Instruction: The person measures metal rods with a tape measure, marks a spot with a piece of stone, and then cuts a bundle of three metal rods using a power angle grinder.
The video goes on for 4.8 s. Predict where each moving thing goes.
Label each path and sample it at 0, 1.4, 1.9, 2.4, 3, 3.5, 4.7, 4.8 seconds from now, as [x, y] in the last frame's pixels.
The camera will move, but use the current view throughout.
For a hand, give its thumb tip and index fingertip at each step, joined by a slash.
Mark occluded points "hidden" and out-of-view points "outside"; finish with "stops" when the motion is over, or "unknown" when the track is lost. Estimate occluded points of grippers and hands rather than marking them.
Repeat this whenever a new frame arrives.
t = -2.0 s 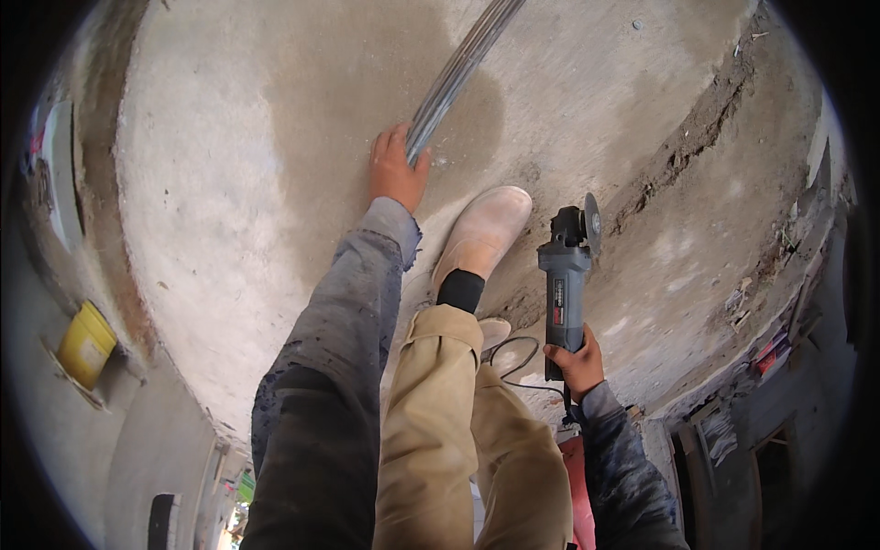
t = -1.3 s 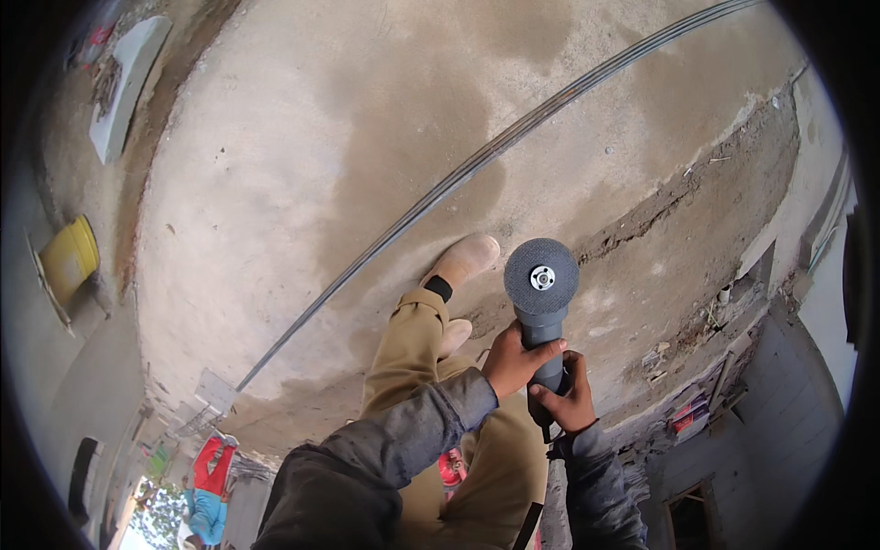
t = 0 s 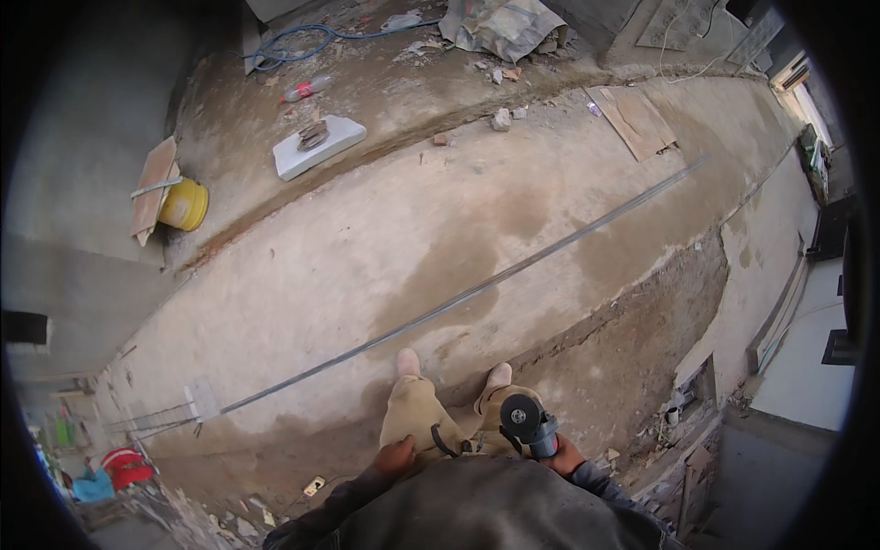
gray angle grinder: [532, 428] [601, 296] [571, 283] [578, 319] [601, 328] [558, 330] stops
white stone block: [500, 120] [500, 120] [499, 131] [390, 259] [437, 298] [458, 327] [504, 331] [501, 327]
left hand: [414, 452]/[409, 444] [479, 170]/[471, 168] [497, 140]/[483, 133] [399, 276]/[383, 273] [436, 309]/[424, 293] [449, 335]/[457, 314] [490, 332]/[508, 317] [489, 331]/[506, 315]
right hand: [538, 463]/[539, 439] [592, 324]/[606, 326] [562, 289]/[576, 302] [566, 343]/[578, 341] [605, 357]/[612, 343] [563, 352]/[573, 339] [506, 340]/[514, 317] [503, 337]/[509, 316]

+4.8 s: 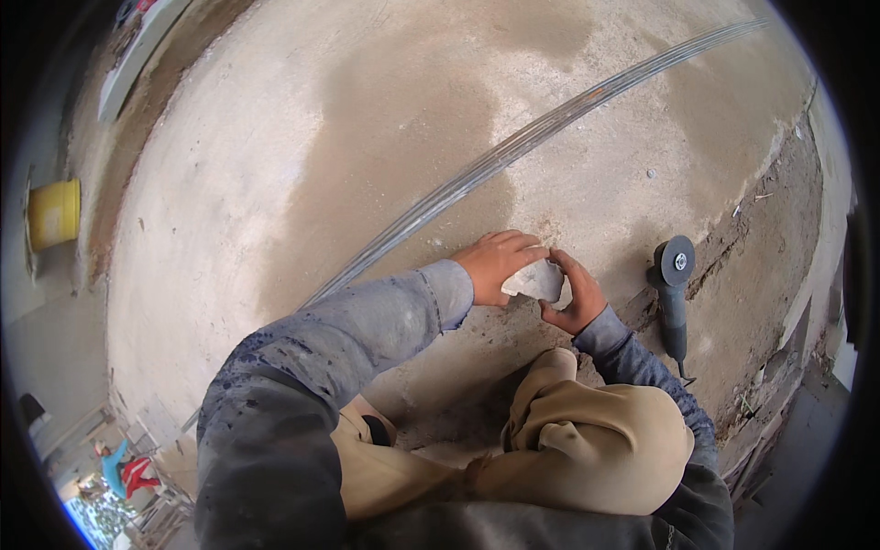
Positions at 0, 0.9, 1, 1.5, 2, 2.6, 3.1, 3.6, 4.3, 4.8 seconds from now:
white stone block: [533, 280] [507, 271] [506, 270] [508, 272] [508, 272] [508, 272] [508, 270] [484, 239] [469, 201] [469, 201]
bundle of metal rods: [474, 176] [467, 180] [468, 179] [464, 185] [468, 184] [484, 179] [487, 178] [490, 188] [484, 200] [480, 200]
left hand: [504, 296]/[544, 251] [435, 219]/[426, 190] [438, 217]/[426, 192] [442, 218]/[427, 205] [446, 220]/[429, 210] [440, 220]/[430, 209] [443, 222]/[436, 215] [450, 231]/[441, 223] [456, 229]/[447, 234] [465, 204]/[432, 206]
right hand: [542, 310]/[554, 252] [525, 306]/[531, 256] [525, 304]/[531, 256] [530, 176]/[518, 145] [523, 164]/[510, 149] [521, 163]/[516, 152] [533, 297]/[548, 241] [492, 282]/[518, 233] [563, 258]/[577, 220] [659, 313]/[670, 291]

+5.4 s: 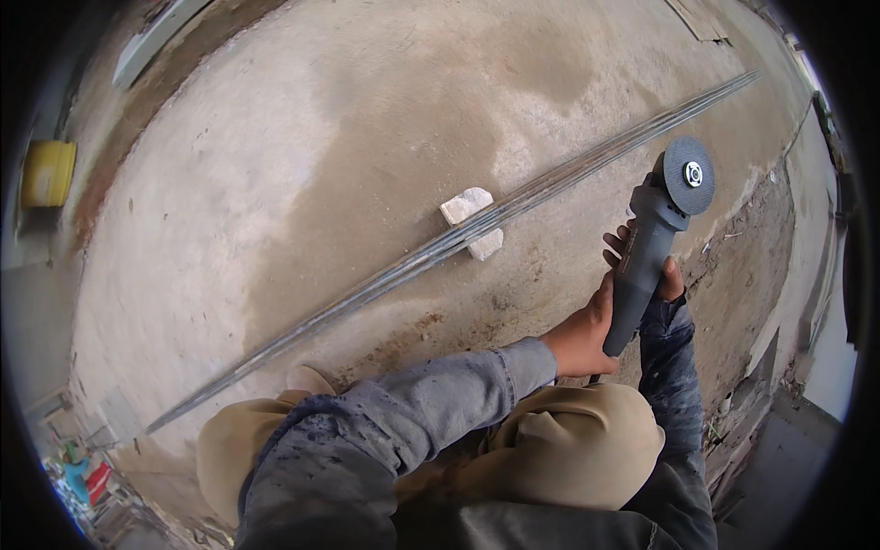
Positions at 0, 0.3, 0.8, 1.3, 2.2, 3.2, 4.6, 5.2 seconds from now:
gray angle grinder: [653, 239] [649, 253] [626, 230] [588, 226] [569, 216] [569, 215] [578, 240] [565, 208]
left hand: [616, 359]/[603, 267] [571, 358]/[601, 277] [509, 249]/[506, 207] [466, 244]/[453, 253] [469, 243]/[457, 251] [465, 236]/[460, 249] stops
right hand: [659, 258]/[630, 227] [651, 261]/[631, 232] [610, 249]/[622, 225] [584, 256]/[601, 223] [571, 246]/[592, 216] [569, 245]/[590, 217] [580, 269]/[599, 238] [570, 240]/[587, 211]

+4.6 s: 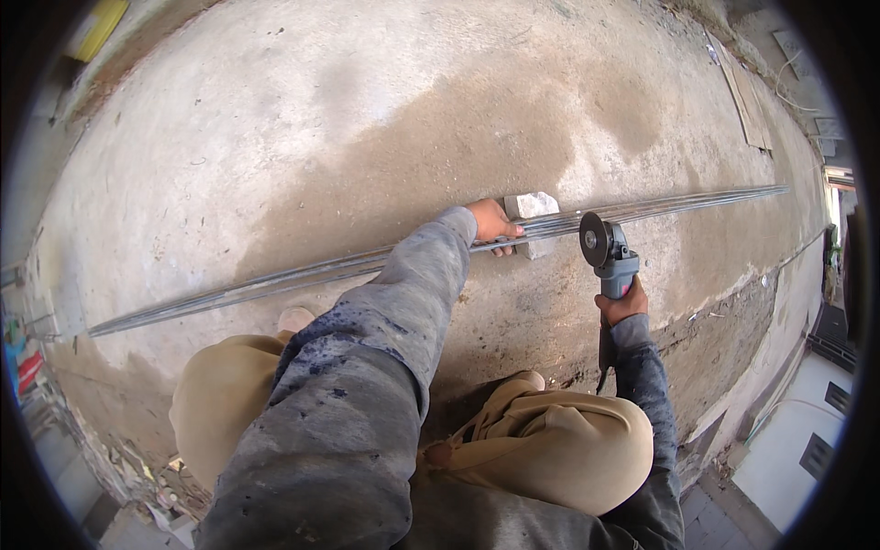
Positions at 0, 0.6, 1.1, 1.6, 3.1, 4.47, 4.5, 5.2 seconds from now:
gray angle grinder: [613, 269] [613, 239] [617, 275] [669, 300] [615, 278] stops
left hand: [523, 232]/[509, 242] [523, 232]/[512, 241] [552, 243]/[531, 245] [620, 361]/[614, 321] [470, 257]/[474, 256] stops
right hand: [603, 295]/[624, 274] [602, 267]/[621, 249] [604, 300]/[620, 284] [662, 305]/[652, 286] [602, 305]/[619, 288] stops

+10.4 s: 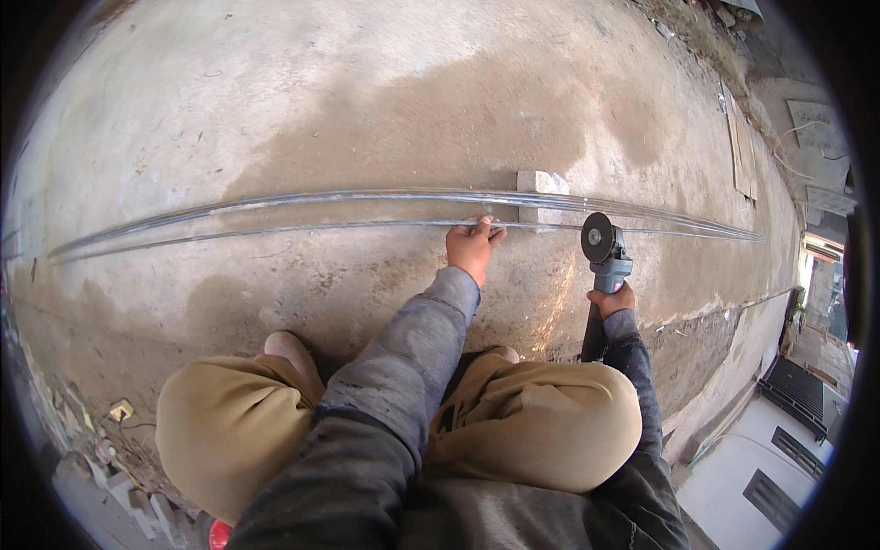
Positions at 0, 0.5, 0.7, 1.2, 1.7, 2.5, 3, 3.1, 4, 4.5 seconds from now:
gray angle grinder: [609, 267] [609, 259] [607, 262] [608, 260] [609, 265] [612, 276] [603, 299] [601, 300] [603, 287] [608, 277]
single metal rod: [469, 223] [467, 221] [467, 221] [467, 221] [469, 220] [469, 222] [453, 223] [453, 222] [368, 263] [368, 263]
left hand: [484, 217]/[491, 219] [484, 217]/[491, 219] [483, 216]/[491, 219] [483, 216]/[491, 219] [485, 215]/[491, 218] [485, 216]/[490, 219] [480, 222]/[487, 224] [477, 223]/[485, 224] [465, 192]/[460, 194] [464, 204]/[464, 209]
right hand: [591, 290]/[606, 280] [592, 286]/[607, 276] [592, 288]/[607, 278] [591, 287]/[606, 277] [592, 290]/[606, 280] [591, 297]/[607, 289] [584, 320]/[593, 314] [581, 320]/[591, 314] [583, 308]/[592, 303] [588, 299]/[601, 291]

